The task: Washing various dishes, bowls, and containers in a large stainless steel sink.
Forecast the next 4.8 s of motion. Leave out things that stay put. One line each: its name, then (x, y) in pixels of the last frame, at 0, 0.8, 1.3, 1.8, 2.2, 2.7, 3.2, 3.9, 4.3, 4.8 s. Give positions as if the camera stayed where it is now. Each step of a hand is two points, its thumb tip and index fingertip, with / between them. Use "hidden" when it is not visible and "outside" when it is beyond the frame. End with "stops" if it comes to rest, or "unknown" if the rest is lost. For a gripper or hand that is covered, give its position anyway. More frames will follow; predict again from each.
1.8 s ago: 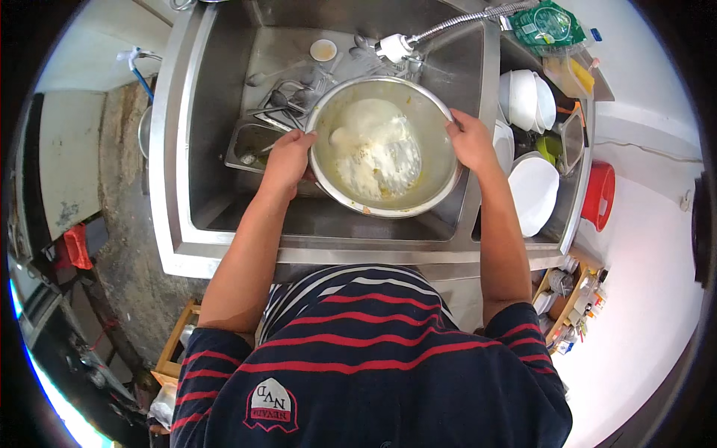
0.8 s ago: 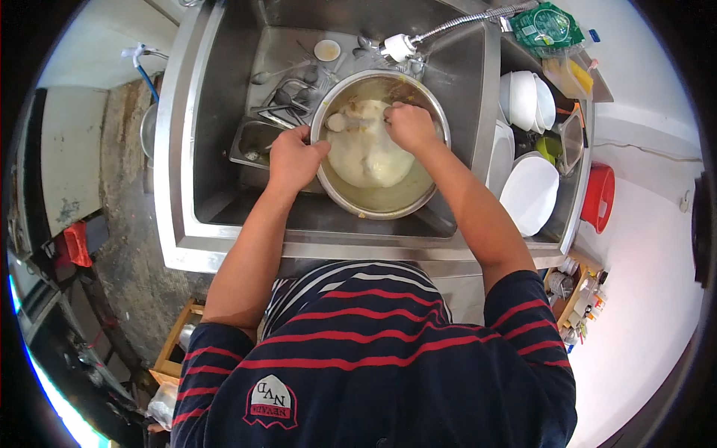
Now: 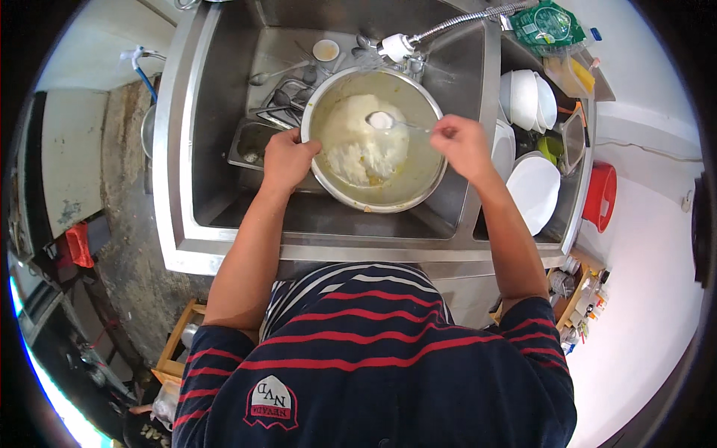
large stainless steel mixing bowl: (374, 140) (370, 117) (374, 102) (353, 86) (351, 83) (345, 74) (356, 83) (374, 111) (359, 90) (360, 91)
flexible faucet with white spray head: (395, 47) (395, 47) (385, 42) (414, 73) (422, 84) (431, 90) (427, 87) (389, 44) (399, 55) (392, 45)
left hand: (315, 142)/(314, 138) (306, 130)/(306, 128) (317, 115)/(319, 110) (297, 103)/(297, 97) (296, 100)/(294, 97) (291, 99)/(289, 95) (302, 101)/(303, 99) (316, 113)/(316, 114) (303, 101)/(300, 98) (303, 102)/(301, 100)
right hand: (434, 131)/(437, 132) (442, 53)/(452, 48) (410, 22)/(407, 19) (433, 52)/(430, 49) (447, 59)/(440, 57) (451, 66)/(445, 63) (452, 61)/(445, 59) (413, 23)/(410, 26) (419, 36)/(419, 36) (415, 24)/(415, 25)

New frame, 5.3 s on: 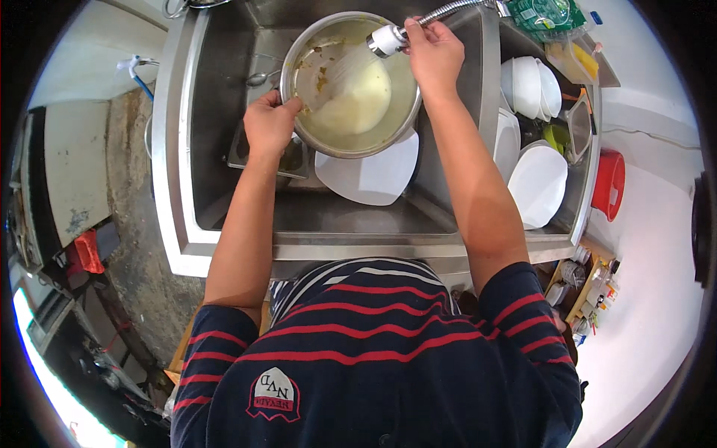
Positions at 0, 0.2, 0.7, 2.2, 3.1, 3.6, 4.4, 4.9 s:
large stainless steel mixing bowl: (351, 85) (351, 86) (344, 83) (396, 126) (345, 67) (335, 66) (362, 80) (361, 65)
left hand: (296, 99)/(294, 97) (295, 99)/(294, 98) (289, 97)/(286, 100) (343, 131)/(348, 146) (288, 91)/(291, 89) (282, 89)/(283, 86) (307, 95)/(308, 94) (305, 91)/(308, 87)
right hand: (411, 19)/(410, 20) (411, 21)/(412, 22) (409, 49)/(417, 44) (389, 130)/(382, 118) (382, 133)/(376, 122) (369, 134)/(367, 118) (393, 147)/(393, 133) (391, 138)/(392, 123)

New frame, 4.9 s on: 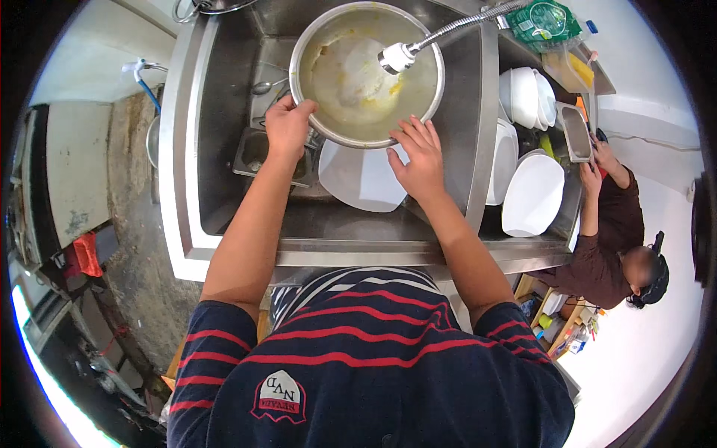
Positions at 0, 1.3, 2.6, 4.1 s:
large stainless steel mixing bowl: (366, 75) (331, 94) (352, 101) (349, 91)
flexible faucet with white spray head: (398, 57) (398, 57) (379, 36) (388, 49)
left hand: (312, 100)/(314, 96) (278, 99)/(275, 99) (294, 102)/(296, 103) (295, 98)/(293, 99)
right hand: (395, 147)/(395, 132) (417, 68)/(419, 58) (401, 22)/(403, 20) (410, 34)/(412, 33)

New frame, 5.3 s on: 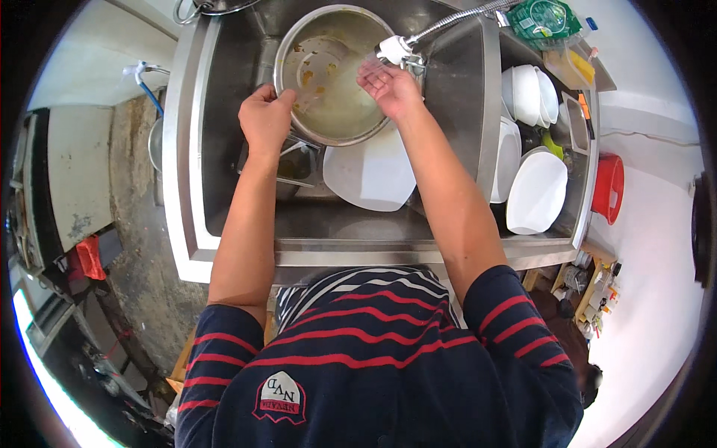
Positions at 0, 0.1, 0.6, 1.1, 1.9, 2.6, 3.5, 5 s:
large stainless steel mixing bowl: (335, 75) (337, 76) (337, 92) (377, 123) (402, 148) (535, 163) (558, 200) (607, 163)
white square plate: (369, 170) (369, 170) (369, 170) (369, 170) (369, 170) (369, 170) (369, 170) (378, 80)
left hand: (289, 90)/(287, 93) (290, 89)/(287, 93) (279, 93)/(279, 96) (315, 115)/(315, 123) (364, 143)/(363, 130) (341, 123)/(350, 116) (316, 125)/(308, 117) (331, 85)/(330, 72)
right hand: (387, 63)/(376, 58) (379, 66)/(370, 61) (396, 96)/(402, 85) (431, 119)/(440, 111) (417, 221)/(432, 230) (543, 211)/(545, 216) (556, 234)/(556, 232) (594, 200)/(592, 197)

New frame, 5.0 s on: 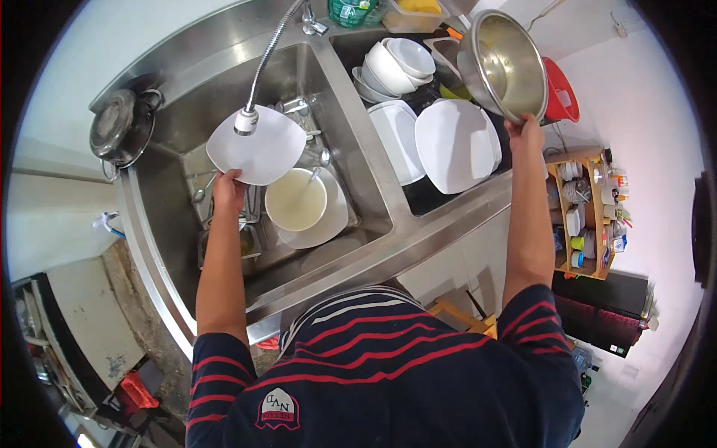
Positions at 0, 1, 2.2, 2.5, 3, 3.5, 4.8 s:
large stainless steel mixing bowl: (503, 67) (456, 64) stops
white square plate: (257, 147) (265, 148) (251, 136) (282, 158) (279, 175) (249, 145) (467, 141)
left hand: (238, 168)/(233, 158) (237, 166)/(240, 160) (225, 151)/(225, 145) (246, 154)/(251, 150) (240, 165)/(246, 166) (217, 153)/(221, 147) (242, 208)/(246, 200)
right hand: (522, 110)/(519, 109) (502, 116)/(494, 118) (440, 206)/(449, 196) (438, 206)/(449, 195) (438, 207)/(449, 196) (439, 207)/(449, 196) (499, 161)/(500, 157)

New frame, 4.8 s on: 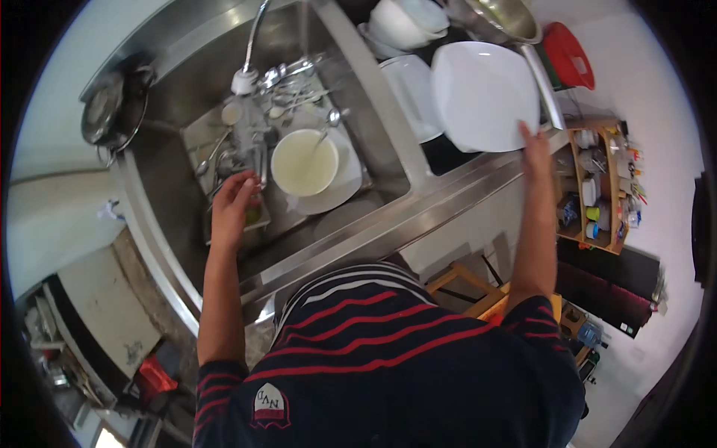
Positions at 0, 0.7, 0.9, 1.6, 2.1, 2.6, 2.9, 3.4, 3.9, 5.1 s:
white square plate: (485, 96) (482, 101) (472, 103) stops
small round white bowl: (305, 162) (306, 164) (301, 167) (287, 159) (264, 158) (228, 142) (227, 134) (247, 126) (262, 130) (257, 127)
slim metal utensil: (319, 142) (319, 142) (315, 144) (297, 133) (303, 149) (315, 154) stops
left hand: (246, 175)/(251, 166) (275, 168)/(268, 166) (276, 168)/(271, 163) (269, 171)/(272, 158) (248, 160)/(236, 149) (223, 148)/(194, 136) (218, 142)/(191, 134) (226, 137)/(231, 133) (238, 137)/(249, 131) (233, 128)/(242, 128)
right hand: (519, 119)/(519, 115) (511, 109)/(524, 110) (512, 129)/(527, 123) (513, 136)/(522, 131) (514, 136)/(520, 133) stops

